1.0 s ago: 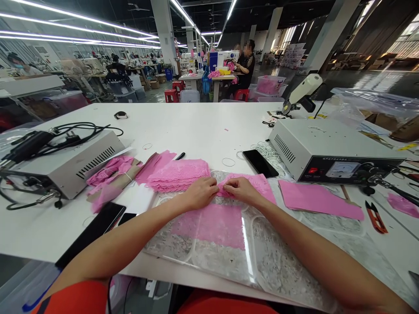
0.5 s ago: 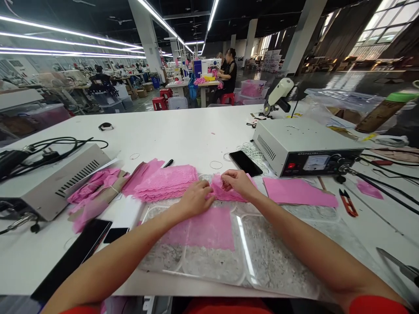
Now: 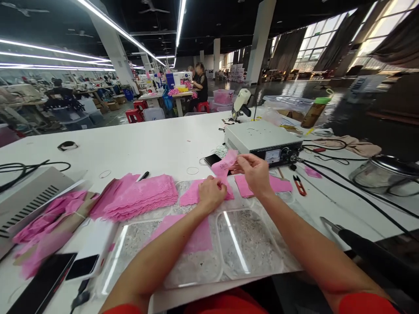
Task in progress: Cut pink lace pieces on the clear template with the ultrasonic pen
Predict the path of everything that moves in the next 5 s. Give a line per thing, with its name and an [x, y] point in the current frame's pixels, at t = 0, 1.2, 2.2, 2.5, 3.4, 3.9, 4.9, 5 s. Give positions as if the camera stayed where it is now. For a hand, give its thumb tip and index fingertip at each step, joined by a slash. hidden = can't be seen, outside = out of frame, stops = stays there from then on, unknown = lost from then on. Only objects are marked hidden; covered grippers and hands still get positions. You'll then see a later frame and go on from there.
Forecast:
pink lace piece: [224, 166] [283, 221] [283, 221] [283, 221] hidden hidden hidden hidden
sheer pink mesh piece: [270, 185] [255, 183] [254, 184] [263, 209] [270, 228] [273, 225] stops
sheer pink mesh piece: hidden hidden [258, 183] [267, 210] [273, 228] [276, 225] stops
left hand: [221, 184]/[220, 188] [249, 191]/[247, 185] [247, 182]/[244, 185] [245, 210]/[245, 216] [248, 238]/[249, 247] [247, 238]/[249, 245] [245, 243]/[248, 250] [245, 245]/[248, 250]
right hand: [236, 158]/[237, 161] [264, 183]/[262, 187] [271, 186]/[265, 185] [289, 211]/[283, 212] [298, 245]/[288, 240] [257, 243]/[257, 249] stops

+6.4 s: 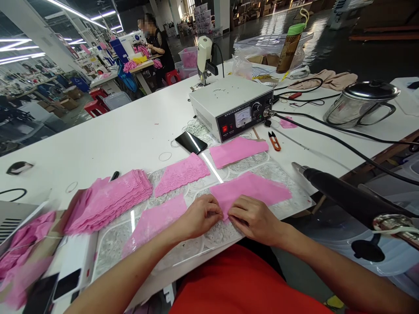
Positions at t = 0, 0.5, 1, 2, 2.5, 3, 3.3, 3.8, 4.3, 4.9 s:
sheer pink mesh piece: [247, 189] [246, 189] [247, 189] [246, 188] [246, 189] [238, 189] [239, 191] [208, 204] [185, 222] [170, 225]
sheer pink mesh piece: [247, 191] [246, 191] [247, 191] [246, 190] [246, 191] [243, 199] stops
left hand: [221, 216]/[223, 222] [221, 217]/[223, 220] [219, 215]/[222, 221] [215, 216]/[220, 220] [215, 213]/[218, 217] [214, 203]/[215, 208] [215, 209]/[216, 212] [171, 192]/[183, 210] [164, 225]/[160, 231] [142, 228]/[144, 232]
right hand: [232, 214]/[231, 220] [231, 213]/[231, 220] [231, 213]/[232, 220] [228, 211]/[230, 217] [228, 217]/[228, 222] [250, 194]/[247, 197] [272, 183]/[267, 183] [173, 224]/[168, 233] [201, 202]/[199, 199] [180, 201]/[178, 203]

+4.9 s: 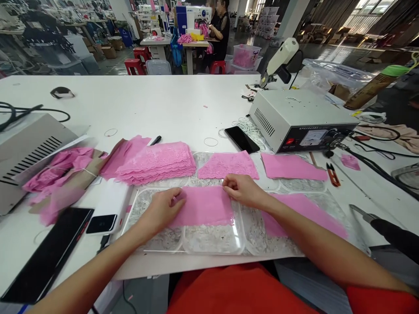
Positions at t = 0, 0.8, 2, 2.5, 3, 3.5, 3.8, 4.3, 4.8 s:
sheer pink mesh piece: [202, 207] [203, 186] stops
left hand: [183, 198]/[182, 203] [274, 220]/[288, 211] [278, 219]/[295, 207] [278, 218]/[294, 205] [295, 218]/[309, 206] [294, 205]/[305, 198] [297, 202]/[312, 201] [301, 209]/[311, 201] [299, 210]/[312, 199]
right hand: [227, 189]/[225, 191] [361, 218]/[348, 216] [347, 220]/[346, 225] [349, 218]/[351, 225] [347, 215]/[349, 222] [349, 216]/[348, 221] [347, 216]/[349, 222] [349, 216]/[349, 220] [374, 234]/[359, 224]

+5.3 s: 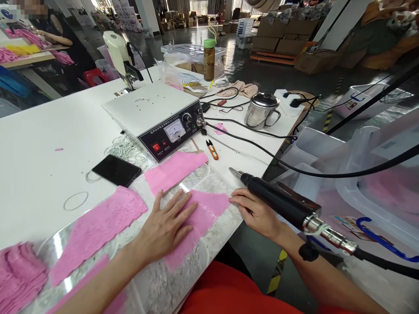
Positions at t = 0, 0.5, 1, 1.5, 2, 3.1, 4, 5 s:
black ultrasonic pen: [278, 201] [283, 198] [302, 183] [314, 192] [313, 190] [308, 191] [306, 190] hidden
left hand: [189, 222]/[198, 203] [193, 224]/[204, 205] [192, 225]/[203, 205] [193, 225]/[203, 206] [193, 225]/[203, 206] [194, 226]/[204, 206] [194, 225]/[203, 206] [145, 272]/[173, 258]
right hand: [239, 203]/[227, 202] [257, 201]/[263, 185] [291, 180]/[285, 165] [296, 186]/[286, 184] [292, 186]/[283, 185] [290, 189]/[281, 183] [286, 189]/[279, 185] unknown

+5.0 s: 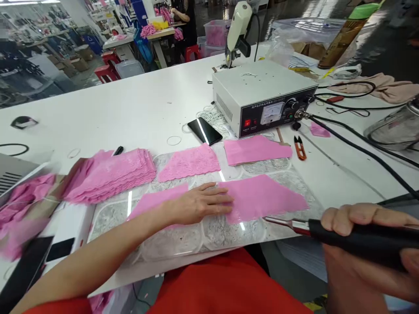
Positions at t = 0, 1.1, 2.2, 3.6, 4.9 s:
black ultrasonic pen: hidden [312, 247] [270, 234] [227, 231] hidden
left hand: [211, 205]/[232, 210] [214, 214]/[231, 219] [166, 228]/[182, 217] [161, 240]/[176, 225] [107, 243]/[132, 230]

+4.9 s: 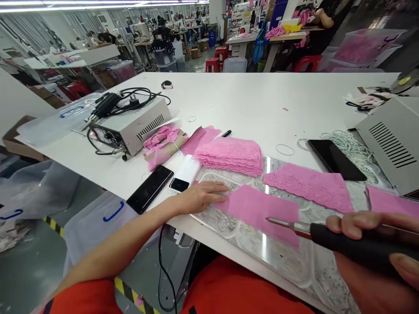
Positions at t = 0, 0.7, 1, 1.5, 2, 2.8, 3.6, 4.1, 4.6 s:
black ultrasonic pen: hidden [281, 221] [271, 219] [270, 217] [269, 216] [265, 213] [279, 214] [270, 212] [315, 212]
left hand: [206, 197]/[228, 201] [210, 198]/[226, 201] [214, 197]/[228, 200] [214, 198]/[228, 199] [215, 198]/[227, 199] [215, 198]/[227, 199] [210, 195]/[224, 197] stops

